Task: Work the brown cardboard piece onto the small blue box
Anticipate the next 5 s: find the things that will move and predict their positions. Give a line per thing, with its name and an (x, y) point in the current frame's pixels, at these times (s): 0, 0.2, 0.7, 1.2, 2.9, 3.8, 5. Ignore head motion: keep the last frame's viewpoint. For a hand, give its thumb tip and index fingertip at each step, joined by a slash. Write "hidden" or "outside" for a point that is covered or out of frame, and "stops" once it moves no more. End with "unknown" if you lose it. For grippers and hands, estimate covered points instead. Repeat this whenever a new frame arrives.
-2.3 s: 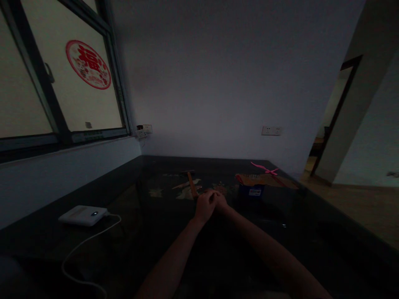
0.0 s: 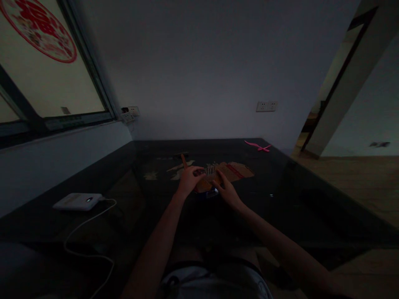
right hand: (213, 180)/(216, 169) (214, 187)/(219, 171) (211, 190)/(206, 181) (206, 193)/(199, 181) stops

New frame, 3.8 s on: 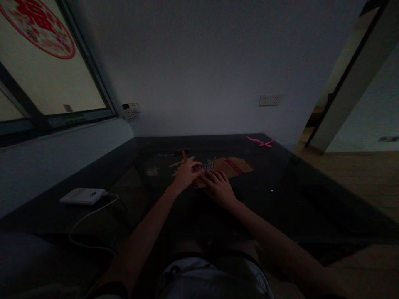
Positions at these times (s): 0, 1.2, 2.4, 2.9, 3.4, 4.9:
left hand: (201, 171)/(201, 166) (160, 174)/(162, 174) (167, 170)/(172, 168) (210, 168)/(211, 168) (210, 165)/(211, 165) (161, 177)/(162, 177)

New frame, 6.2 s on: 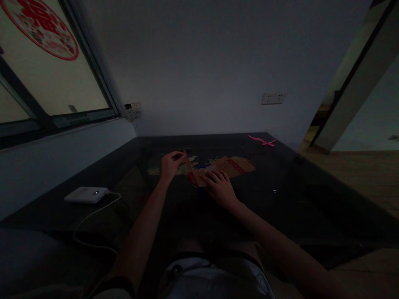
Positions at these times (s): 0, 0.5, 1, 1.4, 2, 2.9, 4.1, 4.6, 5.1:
brown cardboard piece: (221, 169) (221, 169) (221, 169) (221, 169) (221, 169) (221, 168) hidden hidden (162, 148)
small blue box: hidden hidden hidden hidden (210, 186) (213, 185) hidden hidden (156, 163)
left hand: (185, 155)/(185, 156) (165, 178)/(166, 178) (164, 182)/(164, 181) (163, 182)/(163, 182) (211, 172)/(209, 161) (217, 185)/(222, 161) unknown
right hand: (207, 186)/(201, 175) (208, 187)/(201, 175) (208, 187)/(201, 175) (208, 187)/(201, 176) (216, 187)/(212, 177) (239, 194)/(235, 196) (236, 198)/(233, 201) stops

